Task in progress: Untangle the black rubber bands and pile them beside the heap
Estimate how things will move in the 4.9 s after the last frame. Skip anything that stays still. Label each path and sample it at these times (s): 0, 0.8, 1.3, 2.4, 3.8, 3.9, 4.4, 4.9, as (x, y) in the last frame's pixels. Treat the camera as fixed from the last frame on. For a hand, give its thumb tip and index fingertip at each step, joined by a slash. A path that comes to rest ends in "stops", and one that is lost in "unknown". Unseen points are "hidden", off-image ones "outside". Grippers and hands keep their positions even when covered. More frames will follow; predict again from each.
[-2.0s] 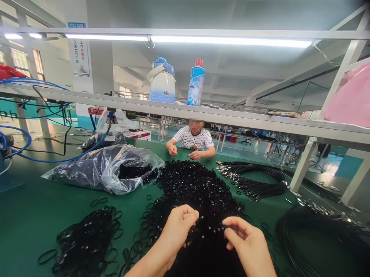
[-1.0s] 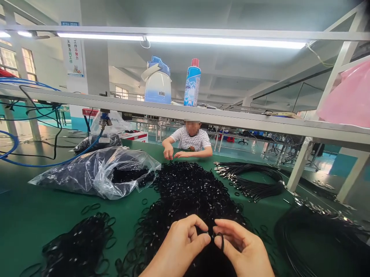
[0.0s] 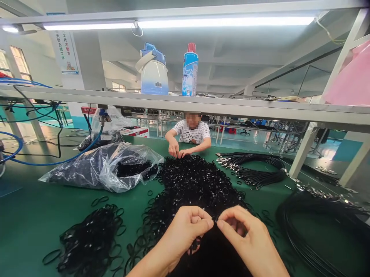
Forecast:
small tangle of black rubber bands: (214, 222) (215, 223) (212, 225) (200, 212) (214, 219) (214, 221) (193, 217) (204, 221)
left hand: (216, 219)/(211, 225) (215, 221)/(212, 229) (212, 223)/(212, 233) (198, 211)/(198, 219) (207, 206)/(213, 227) (210, 211)/(212, 226) (201, 208)/(206, 209) (207, 225)/(210, 207)
right hand: (221, 221)/(218, 223) (217, 225)/(210, 225) (218, 227)/(215, 236) (228, 217)/(231, 227) (221, 219)/(216, 218) (222, 219)/(216, 216) (232, 217)/(218, 212) (213, 226)/(205, 221)

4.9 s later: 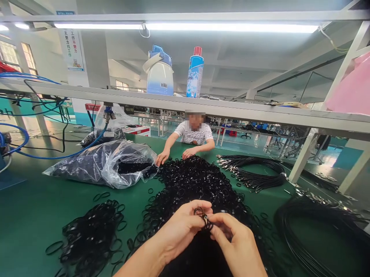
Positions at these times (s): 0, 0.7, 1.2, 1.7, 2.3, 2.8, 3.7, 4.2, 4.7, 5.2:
small tangle of black rubber bands: (204, 219) (199, 214) (215, 210) (215, 224) (215, 224) (211, 221) (213, 227) (214, 231) (201, 226) (201, 224)
left hand: (207, 223)/(211, 206) (206, 209)/(209, 212) (195, 227)/(215, 209) (215, 223)/(221, 215) (217, 224)/(221, 216) (213, 221)/(217, 217) (215, 224)/(217, 230) (214, 231)/(220, 233) (199, 226)/(208, 218) (199, 224)/(211, 221)
right hand: (213, 225)/(205, 220) (222, 212)/(220, 213) (225, 214)/(222, 210) (219, 218)/(221, 214) (217, 222)/(221, 219) (219, 220)/(218, 216) (217, 218)/(216, 229) (217, 219)/(217, 232) (236, 221)/(223, 215) (220, 245)/(208, 249)

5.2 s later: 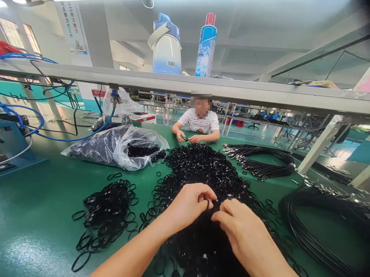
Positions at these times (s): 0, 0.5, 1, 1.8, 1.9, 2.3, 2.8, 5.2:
left hand: (206, 204)/(217, 202) (207, 200)/(221, 199) (212, 196)/(223, 200) (228, 212)/(229, 211) (229, 215)/(228, 213) (215, 193)/(215, 197) (223, 209)/(231, 207) (101, 220)/(108, 200)
right hand: (225, 223)/(214, 226) (235, 221)/(216, 221) unknown

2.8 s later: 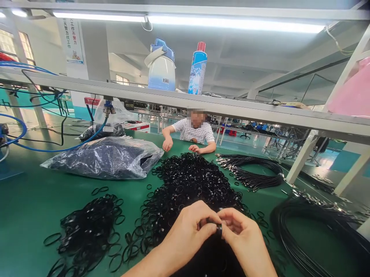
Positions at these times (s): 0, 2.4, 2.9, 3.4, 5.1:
handful of black rubber bands: hidden hidden (70, 207) (146, 213) (185, 202)
left hand: (214, 226)/(222, 224) (80, 245)/(92, 219) (70, 193)/(79, 193) (150, 190)/(154, 202) (202, 198)/(198, 207)

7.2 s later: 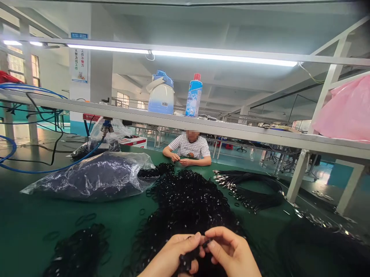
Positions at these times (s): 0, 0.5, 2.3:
handful of black rubber bands: (192, 255) (173, 233) (178, 260)
left hand: (204, 228)/(205, 247) (188, 216)/(194, 214) (190, 259)/(189, 273)
right hand: (208, 236)/(205, 235) outside/(207, 272) (214, 273)/(216, 267)

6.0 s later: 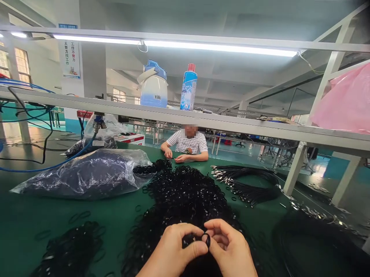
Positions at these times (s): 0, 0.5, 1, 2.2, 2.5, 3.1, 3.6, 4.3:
handful of black rubber bands: (198, 240) (180, 229) (180, 229) (162, 210) (174, 228) (176, 232) (196, 237) (191, 237)
left hand: (208, 239)/(207, 241) (196, 224)/(194, 234) (197, 225)/(193, 235) (178, 200)/(178, 211) (188, 227)/(189, 229) (188, 230)/(186, 234) (211, 249)/(212, 239) (198, 242)/(203, 222)
right hand: (204, 235)/(203, 229) (211, 234)/(209, 227) (202, 244)/(203, 234) (205, 240)/(200, 240) (201, 237)/(194, 239) (211, 226)/(209, 225) (206, 232)/(200, 233) (213, 231)/(203, 224)

